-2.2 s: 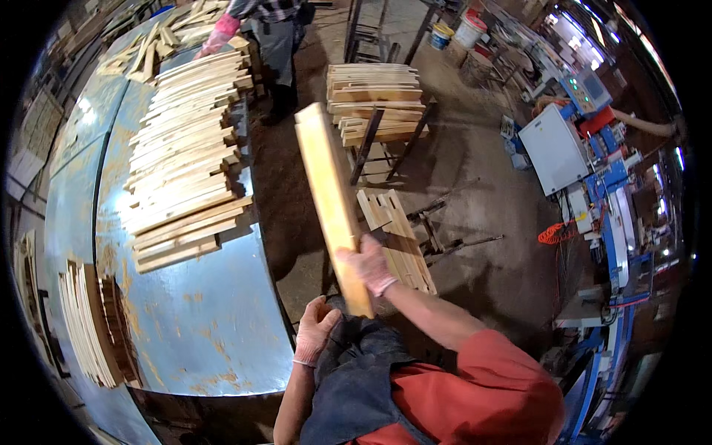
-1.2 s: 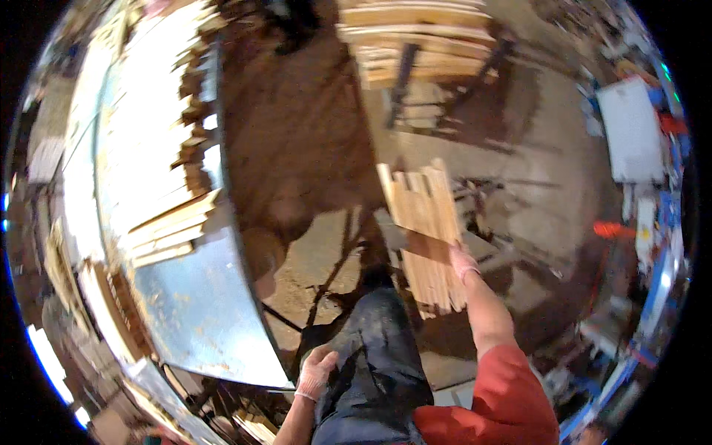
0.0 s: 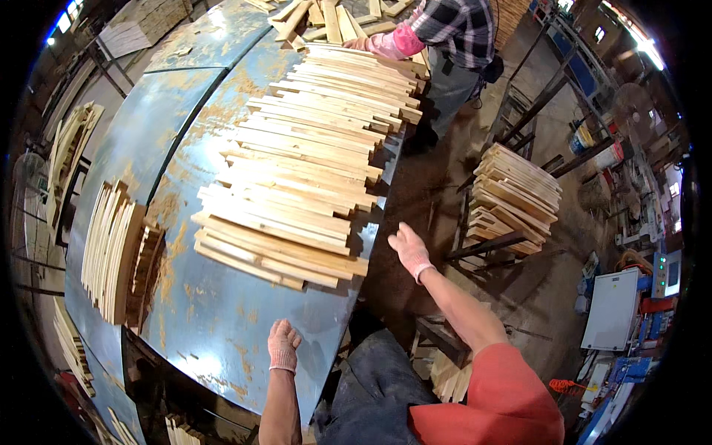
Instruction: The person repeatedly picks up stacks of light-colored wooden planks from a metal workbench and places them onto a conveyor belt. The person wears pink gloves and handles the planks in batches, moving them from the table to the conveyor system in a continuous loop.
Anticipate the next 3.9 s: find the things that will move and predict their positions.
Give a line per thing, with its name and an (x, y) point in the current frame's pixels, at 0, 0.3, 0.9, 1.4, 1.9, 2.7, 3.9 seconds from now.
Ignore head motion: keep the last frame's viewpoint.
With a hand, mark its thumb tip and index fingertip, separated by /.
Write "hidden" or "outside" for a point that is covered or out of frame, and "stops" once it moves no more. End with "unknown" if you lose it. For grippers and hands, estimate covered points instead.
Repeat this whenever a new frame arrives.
large batch of wooden planks: (291, 206) (293, 209) (291, 204) (261, 240) (263, 246) (260, 370) outside
left hand: (284, 321)/(284, 326) (272, 281)/(279, 283) (286, 268)/(283, 267) (225, 309)/(219, 309) (220, 288)/(225, 286) (264, 435)/(258, 422) unknown
right hand: (389, 238)/(400, 225) (371, 176)/(387, 159) (363, 164)/(379, 149) (325, 188)/(329, 177) (303, 193)/(305, 192) (286, 289)/(293, 291) outside

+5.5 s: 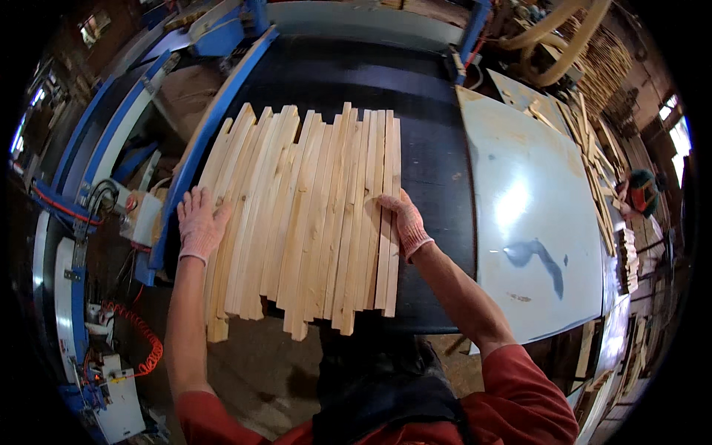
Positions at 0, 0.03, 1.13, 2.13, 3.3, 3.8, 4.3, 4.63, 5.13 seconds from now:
large batch of wooden planks: (311, 217) (304, 213) (271, 204) (294, 200) (294, 200) hidden hidden hidden hidden
few narrow wooden planks: (220, 189) (216, 186) (188, 193) (188, 193) hidden hidden hidden hidden hidden
single light wooden plank: hidden hidden (290, 200) (250, 160) (524, 346) outside outside outside outside
left hand: (227, 207)/(202, 188) (224, 205)/(200, 187) (288, 251)/(257, 220) (264, 254)/(261, 257) (463, 417)/(472, 379) (447, 393)/(442, 389) (427, 347)/(423, 341) (466, 347)/(465, 340) (500, 378)/(496, 378)
right hand: (381, 198)/(381, 190) (373, 196)/(373, 188) (351, 142)/(360, 130) (366, 158)/(372, 155) (426, 395)/(470, 373) outside outside outside outside

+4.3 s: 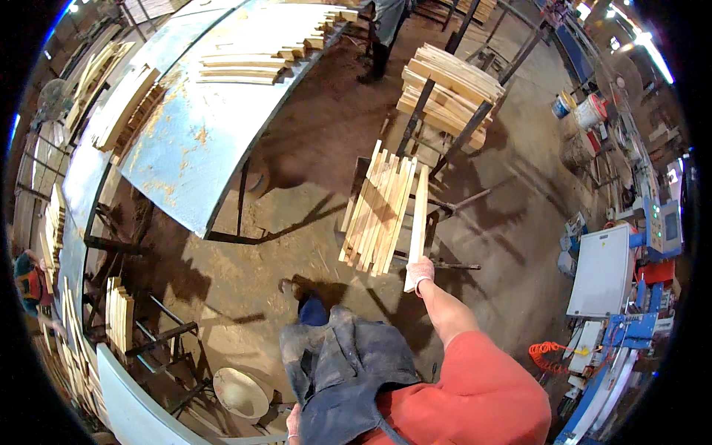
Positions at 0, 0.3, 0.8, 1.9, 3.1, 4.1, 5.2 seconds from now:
single light wooden plank: (418, 226) (413, 228) (406, 219) hidden hidden hidden hidden
knotty wooden plank: (236, 80) (236, 80) (236, 80) (236, 80) (177, 123) (135, 123) hidden
large batch of wooden planks: (250, 56) (250, 56) (250, 56) (247, 61) (228, 52) (237, 59) (250, 52)
left hand: (300, 404)/(302, 408) (258, 391)/(258, 396) (217, 320)/(222, 322) (224, 182)/(229, 191) (155, 137)/(158, 138) (122, 135)/(113, 130) (236, 85)/(232, 97)
right hand: (410, 264)/(415, 263) (395, 273)/(403, 265) (390, 252)/(396, 246) (284, 58)/(287, 55) (210, 64)/(219, 64) (249, 116)/(253, 119) (319, 37)/(333, 28)

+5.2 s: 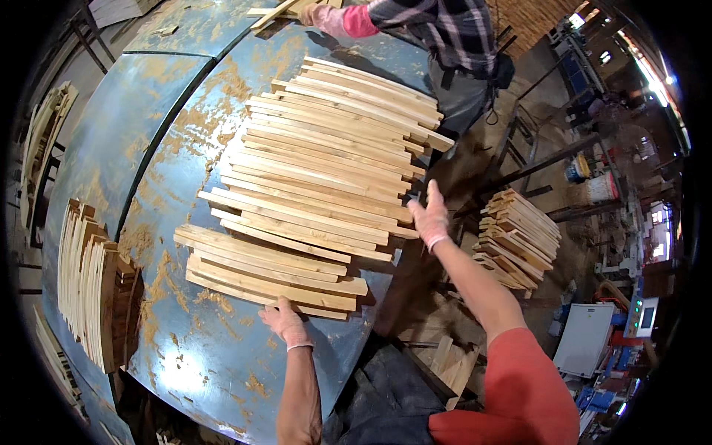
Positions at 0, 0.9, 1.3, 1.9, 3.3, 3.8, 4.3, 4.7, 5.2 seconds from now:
large batch of wooden planks: (295, 239) (267, 255) (268, 259) (285, 290) outside outside outside outside outside
left hand: (280, 295)/(270, 296) (228, 315)/(223, 311) (211, 308)/(208, 308) (253, 339)/(256, 328) unknown
right hand: (412, 204)/(432, 181) (373, 294)/(369, 278) (316, 198)/(320, 184) (323, 238)/(319, 235) unknown

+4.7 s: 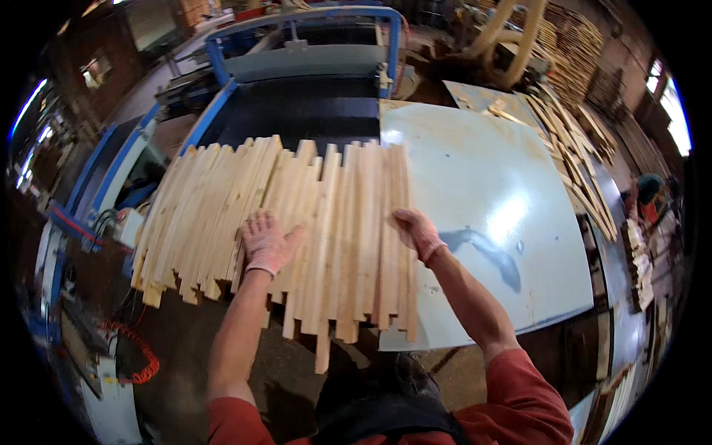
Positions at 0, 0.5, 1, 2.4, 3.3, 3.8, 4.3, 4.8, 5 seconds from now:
large batch of wooden planks: (339, 239) (336, 235) (340, 239) (322, 239) (329, 211) (343, 103) stops
small bunch of wooden planks: hidden hidden (395, 238) (437, 243) (437, 243) (434, 247) (426, 242) stops
left hand: (300, 229)/(266, 210) (291, 230)/(263, 207) (323, 238)/(304, 210) (133, 231)/(116, 222) (144, 224)/(131, 214) (292, 195)/(291, 177) (412, 158)/(407, 147) (424, 157)/(414, 152) (424, 156)/(415, 151)
right hand: (402, 210)/(398, 215) (390, 212)/(407, 223) (375, 237)/(404, 212) (377, 280)/(385, 265) (365, 279)/(379, 268) (424, 347)/(448, 322) (431, 346)/(449, 314) (430, 340)/(448, 311) (429, 338)/(447, 304)

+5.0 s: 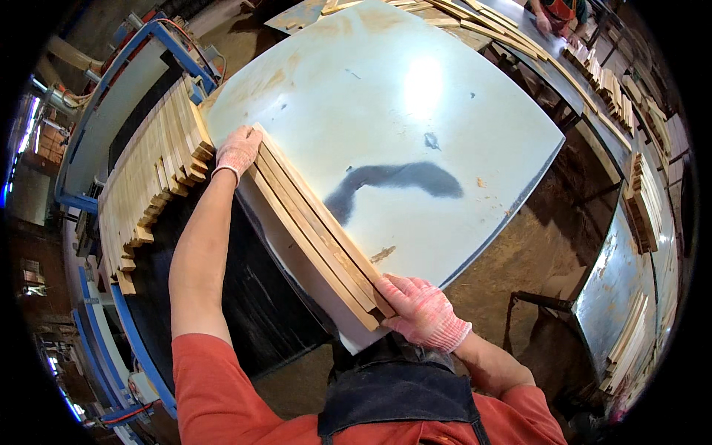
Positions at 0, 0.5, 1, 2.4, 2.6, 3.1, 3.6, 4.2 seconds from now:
small bunch of wooden planks: (315, 226) (307, 230) (269, 237) outside outside (496, 436) (507, 430) (507, 430)
left hand: (258, 132)/(251, 131) (260, 134)/(242, 126) (170, 111)/(171, 97) (547, 425)/(552, 410) (487, 373)/(485, 373) (402, 356)/(396, 352) (452, 331)/(449, 330) (498, 254)/(498, 253)
right hand: (389, 324)/(381, 281) (380, 320)/(372, 281) (367, 348)/(370, 322) (487, 442)/(485, 443) (475, 438)/(473, 438) (482, 422)/(476, 421) (449, 405)/(445, 402) (530, 331)/(524, 336)

